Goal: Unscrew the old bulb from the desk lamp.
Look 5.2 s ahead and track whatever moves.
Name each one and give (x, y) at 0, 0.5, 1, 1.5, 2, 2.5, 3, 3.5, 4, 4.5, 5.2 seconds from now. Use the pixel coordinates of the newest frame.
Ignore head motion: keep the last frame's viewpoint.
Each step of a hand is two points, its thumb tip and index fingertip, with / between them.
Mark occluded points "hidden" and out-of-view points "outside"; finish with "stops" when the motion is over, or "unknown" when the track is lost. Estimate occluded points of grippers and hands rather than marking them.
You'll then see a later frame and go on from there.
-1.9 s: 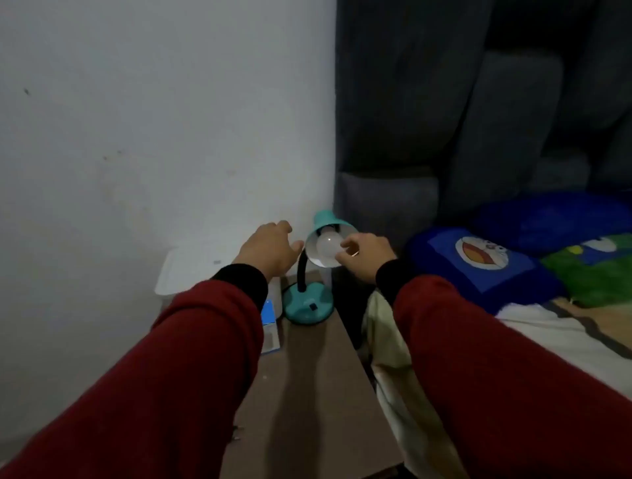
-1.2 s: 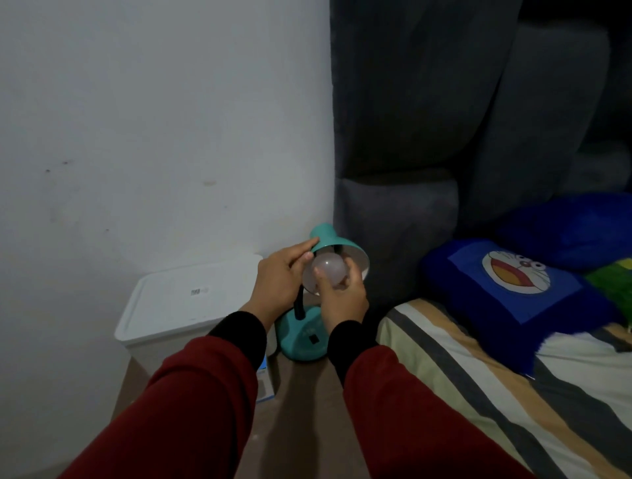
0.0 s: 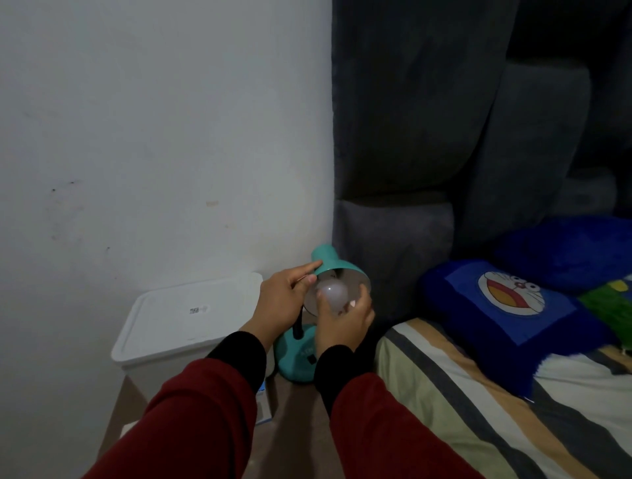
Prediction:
white LED light bulb: (332, 293) (331, 291) (334, 289) (336, 290) (337, 290) (340, 289) (340, 290) (339, 289) (338, 291) (340, 293) (336, 325)
left hand: (312, 273)/(319, 258) (312, 271)/(319, 256) (311, 272)/(318, 256) (311, 272)/(318, 256) (312, 272)/(319, 256) (313, 273)/(320, 258) (313, 273)/(320, 257) (314, 273)/(321, 257) (313, 272)/(322, 257) (313, 272)/(322, 257) (292, 313)/(288, 291)
right hand: (317, 291)/(353, 282) (318, 291)/(348, 283) (320, 284)/(352, 283) (319, 286)/(354, 283) (320, 285)/(358, 283) (319, 289)/(360, 276) (320, 288)/(355, 275) (320, 289)/(356, 277) (318, 283)/(349, 273) (314, 286)/(343, 275) (321, 342)/(335, 309)

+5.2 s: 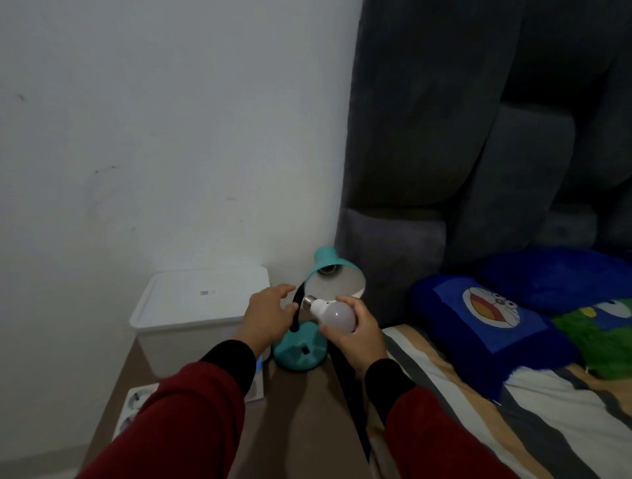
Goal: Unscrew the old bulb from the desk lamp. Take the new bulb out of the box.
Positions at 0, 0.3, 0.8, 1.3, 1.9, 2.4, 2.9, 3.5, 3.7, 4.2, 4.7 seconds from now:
white LED light bulb: (333, 314) (314, 348) (282, 385) (283, 394) hidden hidden hidden (271, 386) stops
blue and white bulb box: (257, 380) (257, 380) (246, 368) (244, 368) (241, 367) (241, 367) (241, 362) (241, 370) stops
left hand: (295, 300)/(293, 282) (257, 349)/(257, 337) (246, 370)/(243, 350) (244, 370)/(230, 348) (244, 368)/(225, 345) (240, 368)/(223, 342) (240, 368)/(217, 321) (248, 371)/(220, 311) stops
right hand: (318, 328)/(333, 300) (306, 365)/(314, 334) (283, 406)/(284, 376) (283, 414)/(288, 372) (254, 374)/(264, 342) (253, 377)/(263, 345) (245, 356)/(249, 321) (238, 366)/(246, 341) (235, 368)/(245, 344) (235, 368)/(250, 337) (236, 361)/(246, 337)

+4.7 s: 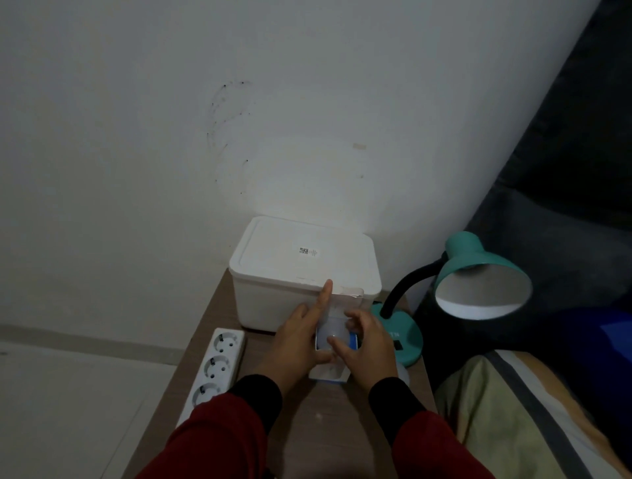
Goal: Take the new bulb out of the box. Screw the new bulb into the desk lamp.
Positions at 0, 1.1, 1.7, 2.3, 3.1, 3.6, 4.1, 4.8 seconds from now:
white LED light bulb: (336, 338) (350, 338) (413, 345) (401, 331) (392, 332) (438, 341) (491, 313) (480, 291)
blue and white bulb box: (334, 353) (331, 355) (341, 354) (338, 364) (335, 357) (339, 360) (369, 374) (369, 374)
left hand: (343, 351)/(327, 279) (341, 353)/(326, 279) (331, 349)/(333, 306) (330, 342)/(333, 315) (324, 347)/(327, 335) (342, 329)/(340, 313) (470, 262)/(484, 240) (456, 258)/(471, 248)
right hand: (329, 338)/(343, 314) (339, 339)/(345, 302) (399, 325)/(411, 319) (395, 314)/(404, 302) (385, 314)/(394, 305) (416, 340)/(451, 321) (473, 295)/(501, 307) (460, 281)/(503, 289)

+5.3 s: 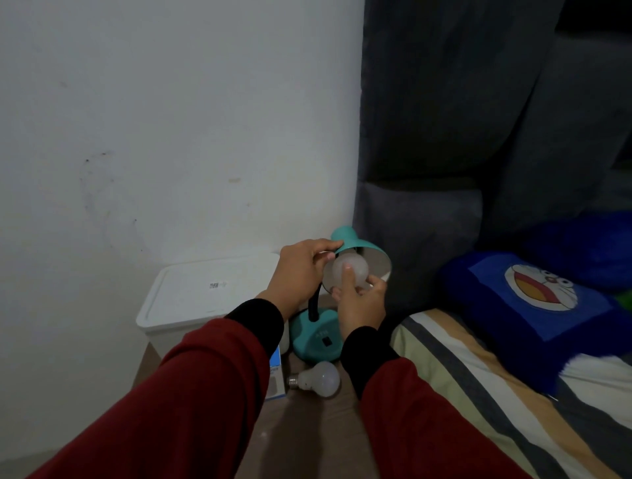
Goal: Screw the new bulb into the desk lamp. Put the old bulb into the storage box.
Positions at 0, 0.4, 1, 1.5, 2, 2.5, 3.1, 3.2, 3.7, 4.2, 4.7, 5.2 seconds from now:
left hand: (325, 251)/(336, 240) (325, 251)/(336, 239) (325, 253)/(336, 239) (325, 252)/(336, 239) (326, 253)/(337, 239) (327, 253)/(338, 240) (326, 253)/(337, 240) (326, 252)/(337, 240) (327, 253)/(338, 241) (322, 260)/(319, 234) (262, 325)/(251, 314) (150, 378)/(141, 371)
right hand: (341, 263)/(358, 272) (343, 260)/(357, 274) (348, 264)/(362, 279) (342, 266)/(361, 279) (339, 267)/(368, 274) (345, 263)/(362, 278) (340, 267)/(371, 266) (340, 268)/(366, 264) (342, 262)/(356, 266) (343, 285)/(361, 290) (327, 340)/(347, 326) (259, 365)/(287, 351)

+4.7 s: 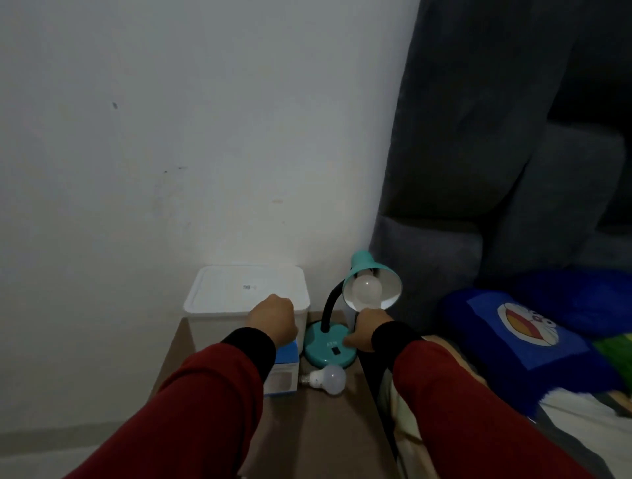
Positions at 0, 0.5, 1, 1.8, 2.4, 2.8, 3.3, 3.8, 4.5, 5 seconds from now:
white storage box lid: (248, 288) (248, 288) (248, 288) (248, 287) (250, 286) (252, 284) (253, 276) (257, 293) (285, 429) (285, 449)
left hand: (292, 323)/(282, 313) (203, 351)/(194, 346) (157, 362)/(159, 345) (210, 307)/(202, 284) (210, 306)/(198, 290) (216, 302)/(199, 287) (214, 291)/(193, 278) (210, 325)/(183, 305) outside outside
right hand: (345, 341)/(361, 334) (292, 352)/(312, 345) (224, 372)/(235, 326) (231, 306)/(259, 288) (235, 304)/(271, 283) (238, 304)/(267, 284) (238, 293)/(268, 278) (239, 327)/(273, 299) outside/(311, 469) outside

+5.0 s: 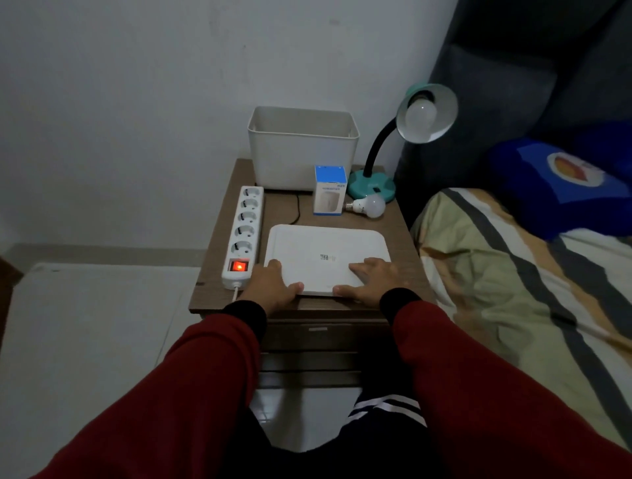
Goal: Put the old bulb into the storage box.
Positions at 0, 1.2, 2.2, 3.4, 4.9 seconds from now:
white LED light bulb: (368, 206) (364, 204) (365, 106) (317, 141) (328, 128)
white storage box lid: (327, 258) (325, 286) (325, 286) (325, 286) (323, 267)
left hand: (302, 283)/(276, 267) (300, 199)/(292, 199) (289, 101)/(281, 102) (292, 132)/(284, 131) (312, 278)/(286, 250)
right hand: (329, 287)/(349, 267) (356, 212)/(364, 188) (357, 110)/(363, 101) (316, 137)/(322, 126) (353, 277)/(373, 253)

